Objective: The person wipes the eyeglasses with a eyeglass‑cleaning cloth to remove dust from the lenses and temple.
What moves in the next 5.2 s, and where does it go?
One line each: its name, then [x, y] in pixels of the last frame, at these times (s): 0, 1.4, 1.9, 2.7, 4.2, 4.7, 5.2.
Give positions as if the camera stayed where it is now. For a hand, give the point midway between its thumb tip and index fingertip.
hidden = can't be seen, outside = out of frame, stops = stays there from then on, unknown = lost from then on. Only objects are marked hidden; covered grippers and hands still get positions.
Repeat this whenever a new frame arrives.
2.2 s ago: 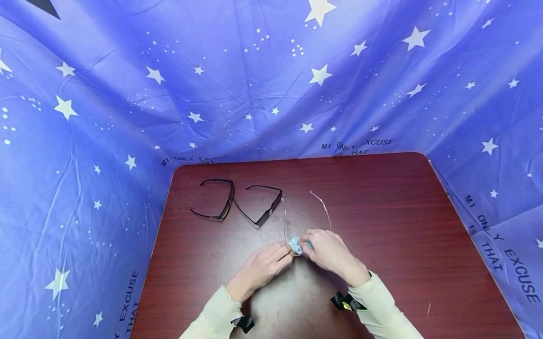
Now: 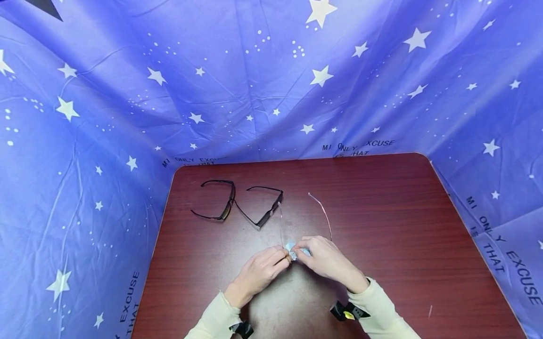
thin metal-framed eyeglasses: [305, 246] [301, 250] [301, 251] [302, 252] [302, 253] [298, 243] [290, 223]
light blue cleaning cloth: [293, 250] [314, 240] [314, 241] [311, 245] [311, 246] [310, 226] [312, 225]
left hand: [296, 262] [293, 262] [292, 263] [296, 264] [295, 264] [291, 254] [282, 242]
right hand: [301, 253] [326, 245] [325, 243] [322, 246] [322, 247] [322, 229] [325, 234]

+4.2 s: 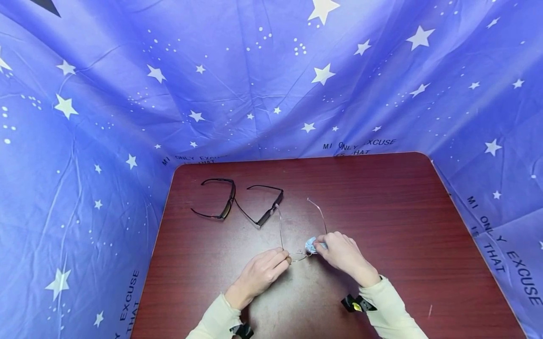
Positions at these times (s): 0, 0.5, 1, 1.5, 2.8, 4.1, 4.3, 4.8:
thin metal-framed eyeglasses: [302, 252] [298, 243] [291, 222] [276, 207] [274, 209] [272, 209] [274, 209] [270, 212]
light blue cleaning cloth: [311, 246] [310, 226] [313, 224] [302, 227] [297, 227] [297, 223] [290, 227] [312, 217]
left hand: [296, 264] [291, 253] [282, 241] [277, 233] stops
right hand: [323, 246] [323, 229] [325, 233] [313, 237] [307, 236] [308, 234] [301, 238] [325, 224]

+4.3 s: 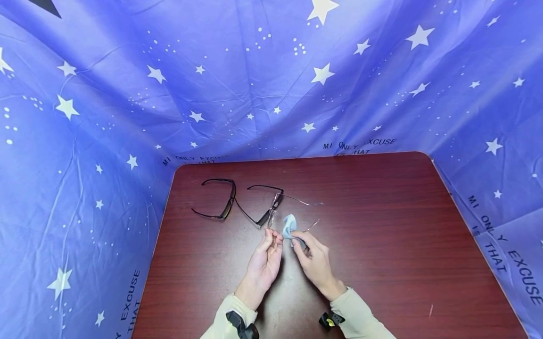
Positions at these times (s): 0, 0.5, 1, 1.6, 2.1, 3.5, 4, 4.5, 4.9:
thin metal-framed eyeglasses: [274, 209] [270, 212] [282, 211] [292, 216] [294, 217] [294, 218] [292, 219] [289, 220] [300, 231]
light blue cleaning cloth: [290, 227] [312, 216] [294, 234] [292, 236] [289, 240] [293, 237] [296, 238] [311, 228] [308, 218]
left hand: [276, 231] [275, 232] [287, 241] [292, 246] [294, 247] [293, 249] [291, 250] [289, 251] [296, 259]
right hand: [301, 238] [325, 224] [308, 235] [303, 238] [299, 241] [301, 240] [306, 241] [320, 230] [320, 222]

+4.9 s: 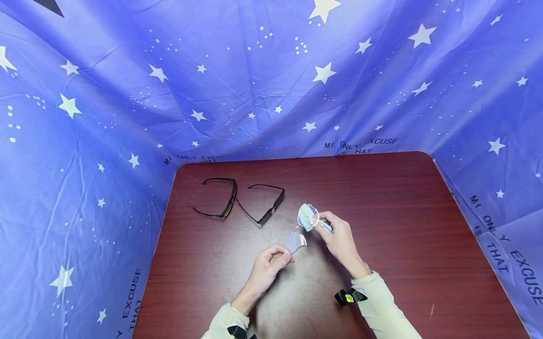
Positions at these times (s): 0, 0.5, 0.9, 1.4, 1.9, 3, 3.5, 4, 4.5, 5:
thin metal-framed eyeglasses: [301, 230] [304, 232] [304, 232] [304, 232] [305, 234] [304, 235] [300, 232] [295, 230] [308, 243] [308, 243]
light blue cleaning cloth: [309, 218] [316, 212] [320, 211] [319, 210] [316, 210] [318, 212] [326, 215] [325, 216] [320, 213] [318, 212]
left hand: [297, 258] [299, 261] [298, 260] [298, 261] [300, 262] [300, 264] [296, 260] [292, 259] [300, 269] [301, 267]
right hand: [322, 221] [331, 215] [334, 215] [334, 213] [331, 214] [333, 215] [340, 218] [340, 220] [331, 215] [331, 215]

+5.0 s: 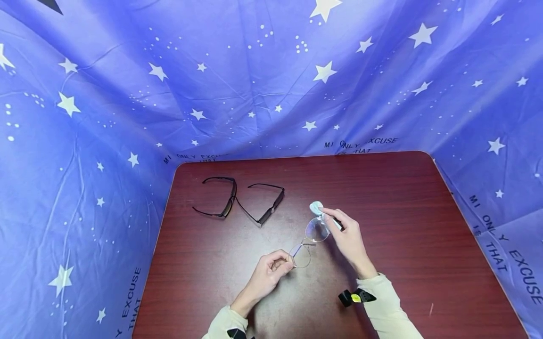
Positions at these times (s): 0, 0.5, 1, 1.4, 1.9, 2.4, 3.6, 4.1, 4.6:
thin metal-framed eyeglasses: [308, 242] [305, 241] [306, 240] [305, 240] [305, 240] [304, 233] [312, 206] [312, 210] [311, 211]
light blue cleaning cloth: [318, 212] [314, 223] [317, 209] [314, 224] [318, 211] [318, 232] [330, 238] [327, 239] [324, 234]
left hand: [300, 267] [298, 266] [299, 265] [297, 265] [299, 264] [297, 258] [306, 221] [304, 223] [301, 221]
right hand: [331, 214] [327, 221] [328, 212] [327, 222] [329, 212] [328, 228] [342, 237] [338, 238] [334, 235]

